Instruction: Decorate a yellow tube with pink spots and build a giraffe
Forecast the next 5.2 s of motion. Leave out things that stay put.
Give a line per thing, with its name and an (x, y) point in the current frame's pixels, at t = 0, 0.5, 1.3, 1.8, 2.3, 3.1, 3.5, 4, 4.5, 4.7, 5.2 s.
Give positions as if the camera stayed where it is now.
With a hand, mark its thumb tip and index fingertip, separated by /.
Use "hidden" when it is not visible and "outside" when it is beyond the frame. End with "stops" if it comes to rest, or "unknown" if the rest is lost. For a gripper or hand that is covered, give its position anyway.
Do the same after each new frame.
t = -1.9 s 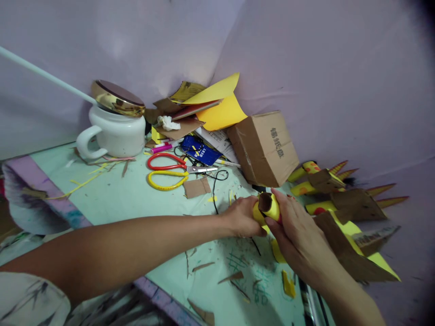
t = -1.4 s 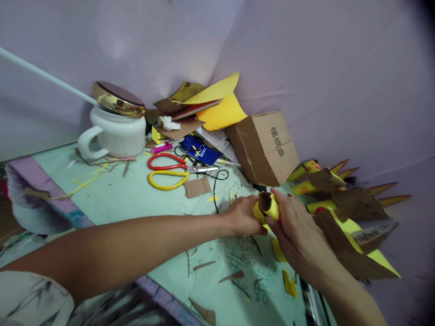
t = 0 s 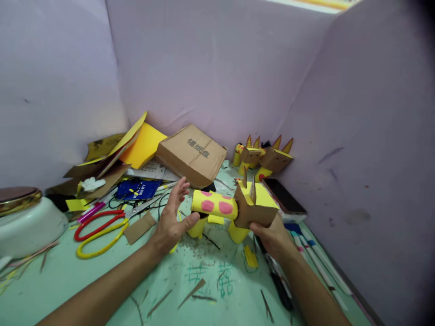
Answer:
cardboard giraffe with pink-spotted yellow body: (239, 209) (237, 211) (236, 212) (239, 207) (238, 207) (238, 208) (223, 207) (245, 198) (244, 197) (245, 197) (246, 193)
left hand: (198, 212)/(186, 180) (208, 208)/(213, 201) (209, 210)/(213, 199) (192, 200)/(189, 179) (202, 226)/(203, 201) (203, 231)/(206, 210) (204, 233)/(207, 211) (211, 234)/(212, 209) (208, 236)/(210, 215) stops
right hand: (249, 223)/(248, 197) (245, 225)/(248, 195) (242, 224)/(248, 197) (248, 220)/(253, 194) (247, 221)/(250, 202) (278, 218)/(302, 195) (200, 217)/(197, 179) (207, 208)/(195, 190) (207, 209)/(194, 193) (208, 209)/(196, 192) (208, 218)/(201, 192)

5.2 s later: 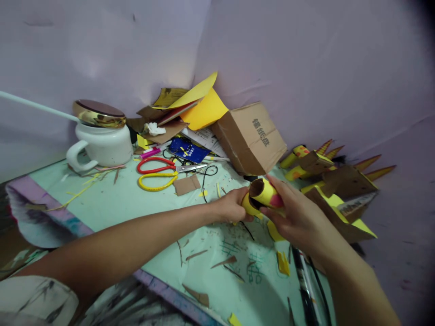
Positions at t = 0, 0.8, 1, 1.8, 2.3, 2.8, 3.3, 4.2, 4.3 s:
cardboard giraffe with pink-spotted yellow body: (315, 201) (315, 203) (314, 202) (313, 204) (314, 202) (306, 215) (307, 215) (298, 210) (298, 210)

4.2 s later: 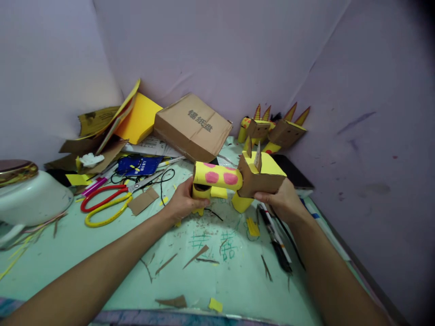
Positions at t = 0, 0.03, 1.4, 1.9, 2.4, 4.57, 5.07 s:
cardboard giraffe with pink-spotted yellow body: (243, 180) (244, 181) (243, 176) (238, 180) hidden (227, 176) (227, 176)
short plain yellow tube: (200, 193) (199, 192) (192, 178) (197, 198) (197, 197) stops
left hand: (213, 203)/(209, 186) (213, 203)/(208, 185) (194, 180)/(199, 159) (200, 206)/(204, 181) stops
right hand: (253, 194)/(256, 164) (253, 193)/(257, 164) (258, 185)/(253, 166) (250, 194)/(248, 166) unknown

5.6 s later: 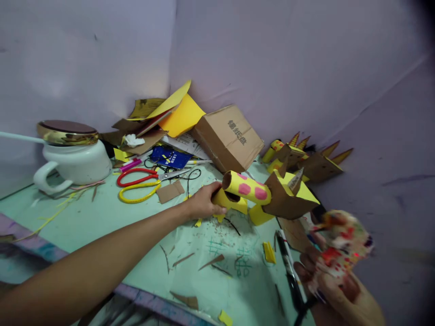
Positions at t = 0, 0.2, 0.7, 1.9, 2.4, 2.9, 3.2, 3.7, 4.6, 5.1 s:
floral-patterned hot glue gun: (342, 241) (352, 248) (281, 209) (274, 212) (271, 213) (271, 213) (270, 213) (270, 212) (277, 221) (266, 214)
right hand: (313, 265)/(313, 244) (309, 264)/(309, 243) (262, 231)/(264, 224) (264, 224)/(268, 219) (260, 224)/(264, 213) (259, 225)/(263, 217) (259, 224)/(263, 217) (258, 223)/(262, 214) (263, 231)/(263, 225) (257, 230)/(257, 218)

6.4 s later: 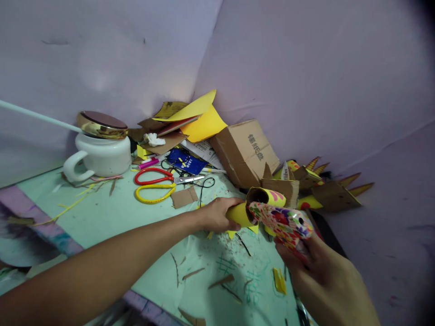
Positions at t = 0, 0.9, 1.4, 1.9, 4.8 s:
floral-patterned hot glue gun: (285, 225) (368, 258) (330, 231) (305, 214) hidden
right hand: (279, 245)/(276, 230) (355, 279)/(358, 285) unknown

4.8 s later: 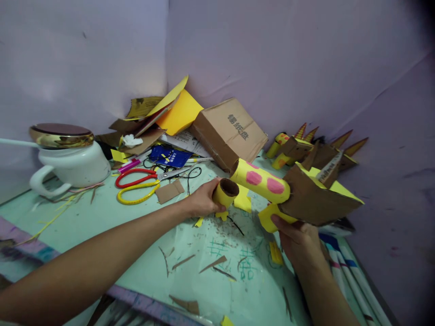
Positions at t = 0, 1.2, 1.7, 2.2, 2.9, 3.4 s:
cardboard giraffe with pink-spotted yellow body: hidden (326, 194) (318, 196) (317, 196) (332, 195) (336, 196)
short plain yellow tube: (225, 194) (218, 180) (214, 198) (233, 204) (254, 238) (259, 248)
left hand: (227, 211)/(230, 189) (222, 190)/(222, 172) (209, 196)/(222, 187) (225, 214)/(233, 196) (249, 222)/(246, 220) (253, 264)/(253, 243)

